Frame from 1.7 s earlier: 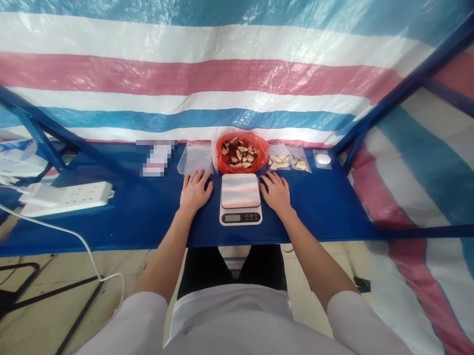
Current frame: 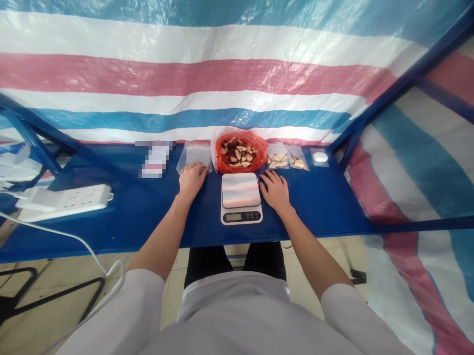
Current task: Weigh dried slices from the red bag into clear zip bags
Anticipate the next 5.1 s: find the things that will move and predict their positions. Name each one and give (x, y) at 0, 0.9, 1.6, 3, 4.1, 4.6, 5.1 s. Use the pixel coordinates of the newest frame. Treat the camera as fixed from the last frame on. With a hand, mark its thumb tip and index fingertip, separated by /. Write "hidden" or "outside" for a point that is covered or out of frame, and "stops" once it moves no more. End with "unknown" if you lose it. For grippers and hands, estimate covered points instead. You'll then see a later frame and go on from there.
clear zip bag: (197, 156) (198, 161) (229, 171) (233, 188) (228, 188) (231, 180) (232, 179)
left hand: (206, 170)/(207, 168) (195, 161)/(195, 160) (216, 163)/(215, 164) (237, 167)/(236, 172) (232, 171)/(227, 176) (241, 188)/(234, 158) (239, 182)/(232, 156)
right hand: (262, 183)/(260, 176) (266, 181)/(262, 174) (240, 163)/(238, 162) (237, 175)/(232, 170) (238, 171)/(236, 172) (238, 167)/(237, 169) (237, 164)/(235, 166)

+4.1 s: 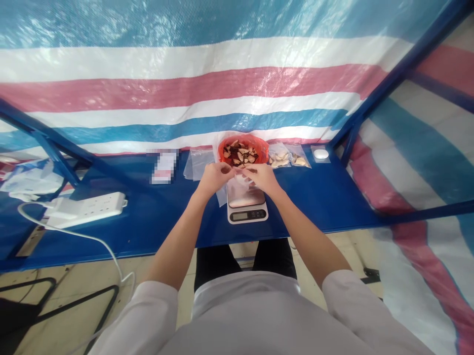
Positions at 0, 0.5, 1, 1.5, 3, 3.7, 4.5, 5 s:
clear zip bag: (233, 187) (235, 179) (236, 179) (237, 174) (235, 174) (230, 173) (229, 171) (227, 168)
left hand: (236, 171)/(232, 176) (245, 187)/(237, 159) (243, 182)/(235, 157) (239, 181)/(236, 159) (246, 178)/(235, 158) (241, 173)/(234, 159) (235, 172)/(231, 155) (233, 167)/(228, 152)
right hand: (242, 170)/(240, 172) (241, 167)/(240, 170) (240, 164)/(238, 167) (248, 158)/(246, 160) (241, 162)/(240, 162) (238, 167)/(239, 172) (246, 150)/(241, 148) (241, 150)/(239, 150)

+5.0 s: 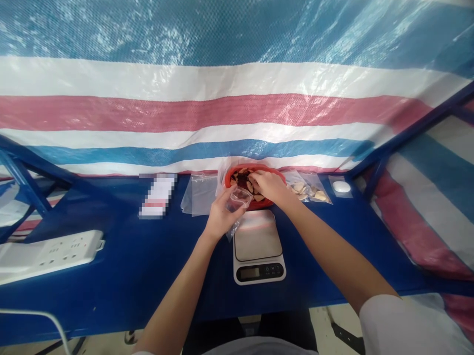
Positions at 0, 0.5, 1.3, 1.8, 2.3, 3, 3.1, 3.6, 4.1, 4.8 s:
clear zip bag: (238, 206) (240, 207) (243, 207) (241, 215) (242, 215) (242, 219) (243, 220) (240, 214) (240, 207) (240, 208)
pinch of dried slices: hidden (253, 184) (246, 194) (243, 206) (245, 206) hidden hidden hidden hidden hidden
left hand: (246, 205)/(240, 185) (247, 205)/(240, 183) (253, 209)/(243, 183) (253, 212)/(245, 187) (254, 213)/(245, 185) (253, 218)/(243, 187) (254, 221)/(243, 188) (250, 215)/(243, 190) (245, 208)/(243, 185) (244, 209)/(243, 187)
right hand: (253, 181)/(250, 179) (252, 180)/(251, 179) (252, 185)/(245, 185) (245, 198)/(240, 201) (247, 200)/(242, 203) (255, 200)/(253, 206) (254, 201)/(252, 208) (266, 189)/(261, 187) (261, 191)/(258, 191) (258, 198)/(254, 197)

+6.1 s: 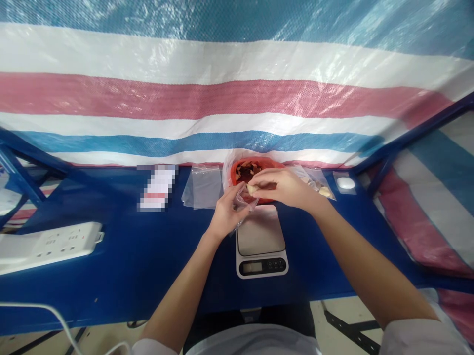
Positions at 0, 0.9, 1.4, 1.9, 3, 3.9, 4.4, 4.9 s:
clear zip bag: (244, 202) (241, 206) (250, 209) (246, 211) (231, 203) (237, 202) (237, 202) (232, 209)
left hand: (252, 205)/(246, 183) (250, 210)/(246, 185) (258, 219)/(256, 188) (252, 218)/(250, 191) (237, 207)/(231, 184) (242, 205)/(238, 184) (245, 207)/(239, 182) (243, 208)/(241, 193)
right hand: (255, 192)/(251, 194) (248, 206)/(240, 207) (260, 209)/(257, 214) (255, 212)/(250, 213) (248, 185)/(248, 185) (251, 184)/(248, 182) (254, 189)/(247, 193) (238, 198)/(233, 205)

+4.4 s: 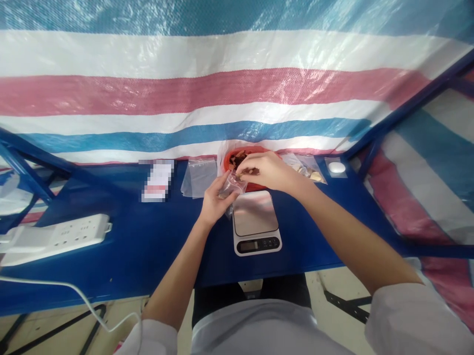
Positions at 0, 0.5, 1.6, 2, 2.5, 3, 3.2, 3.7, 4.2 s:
clear zip bag: (232, 189) (227, 196) (254, 199) stops
left hand: (238, 192)/(232, 170) (237, 193)/(234, 180) (252, 208)/(249, 186) (248, 211)/(246, 192) (223, 205)/(223, 194) (226, 209)/(223, 194) (226, 209)/(223, 194) (226, 210)/(224, 195) (224, 206)/(224, 195)
right hand: (244, 174)/(238, 178) (231, 184)/(226, 191) (270, 194)/(266, 195) (280, 199)/(277, 200) (294, 196)/(288, 193) (286, 202)/(285, 190) (286, 202)/(285, 190) (286, 202)/(285, 191) (294, 196)/(288, 190)

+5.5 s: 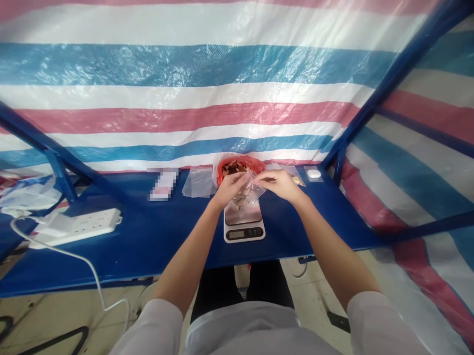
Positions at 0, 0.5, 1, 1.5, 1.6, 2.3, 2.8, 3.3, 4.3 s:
left hand: (250, 175)/(253, 176) (247, 178)/(245, 181) (236, 178)/(234, 180) (233, 181)/(232, 184) (232, 181)/(232, 183) (228, 181)/(228, 182) (232, 181)/(231, 183) (232, 182)/(231, 184) (235, 184)/(235, 185)

